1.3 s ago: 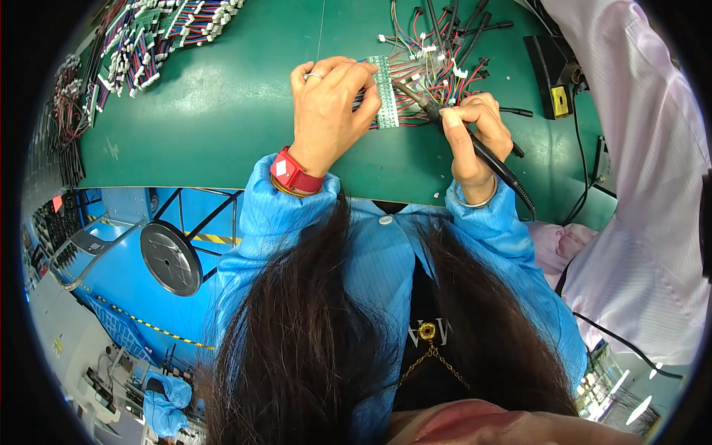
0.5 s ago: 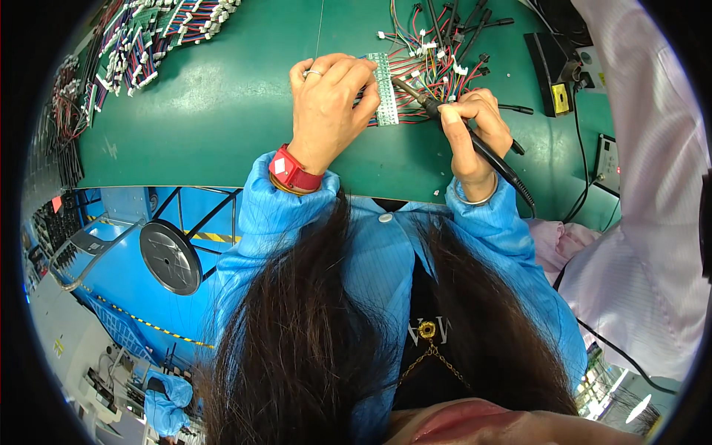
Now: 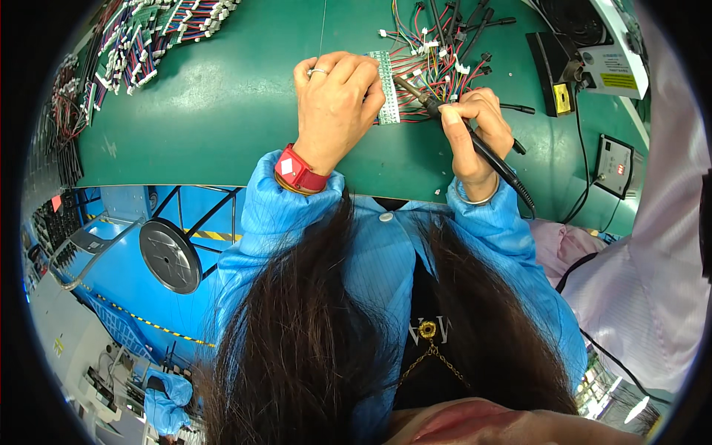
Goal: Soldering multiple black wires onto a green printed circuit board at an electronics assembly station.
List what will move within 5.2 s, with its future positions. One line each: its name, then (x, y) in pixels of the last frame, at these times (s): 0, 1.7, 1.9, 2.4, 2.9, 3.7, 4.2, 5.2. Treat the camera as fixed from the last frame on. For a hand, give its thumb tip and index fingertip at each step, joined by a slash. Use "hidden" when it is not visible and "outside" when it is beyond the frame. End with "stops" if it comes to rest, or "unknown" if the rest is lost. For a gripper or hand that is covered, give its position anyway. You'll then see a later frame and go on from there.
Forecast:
black soldering iron: (458, 126) hidden (460, 124) (470, 127) (460, 126) (465, 132) (443, 133) (478, 143)
thin silver solder wire: (322, 42) (327, 39) (326, 38) (312, 49) (333, 50) (326, 51) (341, 92) (336, 40)
left hand: (373, 81)/(378, 73) (375, 77)/(378, 72) (375, 77)/(379, 72) (362, 80)/(358, 75) (376, 108)/(376, 106) (374, 107)/(373, 105) (393, 138)/(398, 136) (361, 104)/(361, 103)

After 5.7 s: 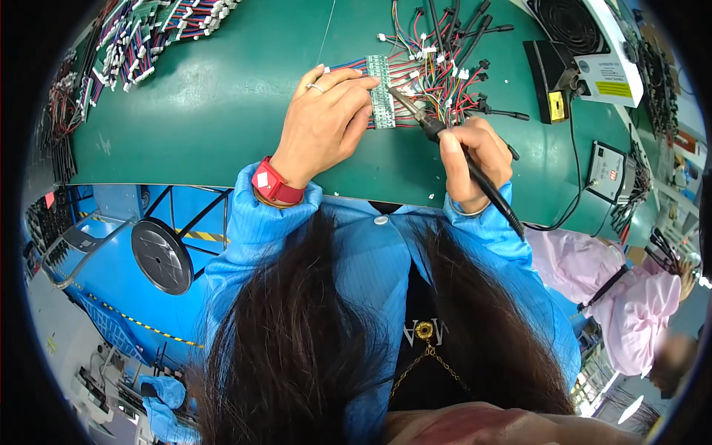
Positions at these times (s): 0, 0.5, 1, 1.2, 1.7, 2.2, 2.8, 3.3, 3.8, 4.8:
black soldering iron: (454, 149) (485, 143) (494, 115) (467, 97) (509, 78) (526, 93) (459, 142) (455, 140) (454, 139) (450, 155)
thin silver solder wire: (320, 51) (329, 53) (341, 64) (325, 55) (343, 60) (342, 55) (333, 58) (333, 58) (329, 57) (320, 56)
left hand: (366, 107)/(368, 104) (375, 118)/(379, 114) (403, 138)/(407, 128) (378, 136)/(381, 127) (375, 138)/(378, 130) (377, 139)/(379, 134) (372, 134)/(375, 127) (371, 132)/(375, 124) unknown
right hand: (444, 134)/(446, 136) (475, 151)/(475, 147) (537, 132)/(517, 119) (512, 104)/(489, 88) (538, 89)/(523, 76) (551, 104)/(535, 96) (448, 129)/(445, 128) (444, 126)/(441, 123) (439, 133)/(434, 127) (435, 146)/(432, 141)

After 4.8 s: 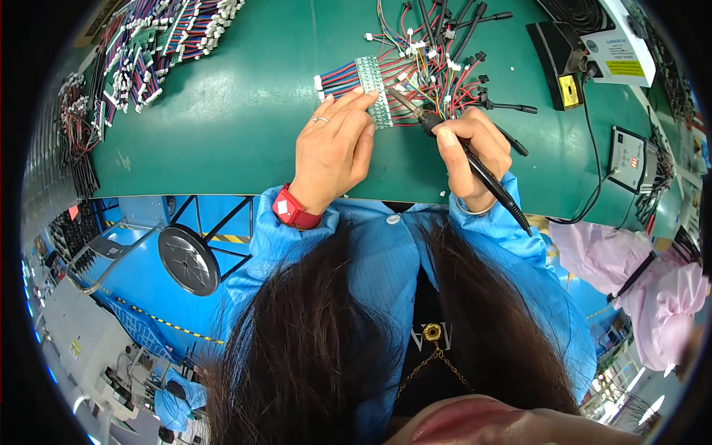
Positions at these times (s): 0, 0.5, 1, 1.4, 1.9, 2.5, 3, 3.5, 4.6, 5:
black soldering iron: (456, 145) (452, 133) (450, 132) (452, 139) (432, 132) (466, 145) (458, 137) stops
thin silver solder wire: (317, 59) (317, 61) (319, 62) (318, 61) (340, 87) (290, 75) (303, 58) stops
left hand: (368, 128)/(368, 123) (368, 128)/(369, 123) (369, 129)/(370, 124) (368, 129)/(369, 122) (381, 145)/(382, 143) (349, 115)/(349, 114) (359, 93)/(358, 98) (360, 92)/(362, 92) stops
right hand: (440, 137)/(437, 132) (434, 127)/(434, 121) (432, 125)/(433, 121) (439, 136)/(440, 130) (414, 147)/(412, 132) (463, 133)/(460, 131) (445, 124)/(437, 121) (443, 122)/(436, 119) (442, 130)/(440, 126) (439, 129)/(437, 125)

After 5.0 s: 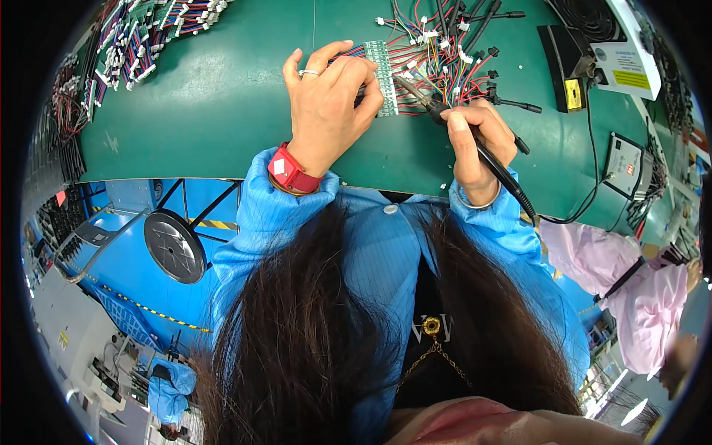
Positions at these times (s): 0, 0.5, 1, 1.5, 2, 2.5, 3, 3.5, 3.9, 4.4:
black soldering iron: (463, 132) (461, 132) (459, 131) (459, 132) (462, 134) (463, 131) (467, 138) (464, 131) (589, 133) (520, 138)
thin silver solder wire: (313, 40) (315, 40) (314, 39) (320, 38) (327, 37) (328, 36) (325, 36) (316, 66) (308, 81) (314, 53)
left hand: (368, 81)/(372, 76) (369, 80)/(372, 76) (369, 79)/(372, 76) (376, 77)/(377, 77) (381, 79)/(380, 77) (382, 80)/(381, 78) (381, 82)/(380, 81) (360, 105)/(361, 102) (288, 99)/(287, 92) (360, 116)/(366, 110)
right hand: (447, 121)/(445, 117) (444, 120)/(443, 116) (443, 120)/(440, 116) (444, 122)/(441, 118) (450, 125)/(445, 121) (451, 120)/(446, 117) (455, 126)/(449, 123) (451, 136)/(455, 127) (573, 120)/(582, 113) (530, 136)/(530, 135)

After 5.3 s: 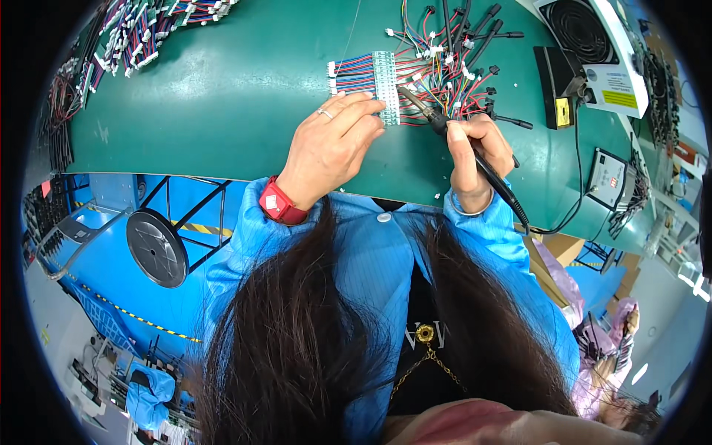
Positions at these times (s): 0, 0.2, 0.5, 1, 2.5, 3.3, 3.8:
black soldering iron: (459, 142) (459, 142) (458, 146) (457, 158) (503, 181) (476, 148) hidden
thin silver solder wire: (344, 50) (348, 49) (346, 49) hidden (380, 164) (295, 43) (291, 41)
right hand: (449, 132)/(452, 133) (449, 131)/(452, 132) (446, 136)/(450, 135) (438, 159)/(448, 151) (491, 182)/(498, 171) (468, 132)/(461, 134) unknown

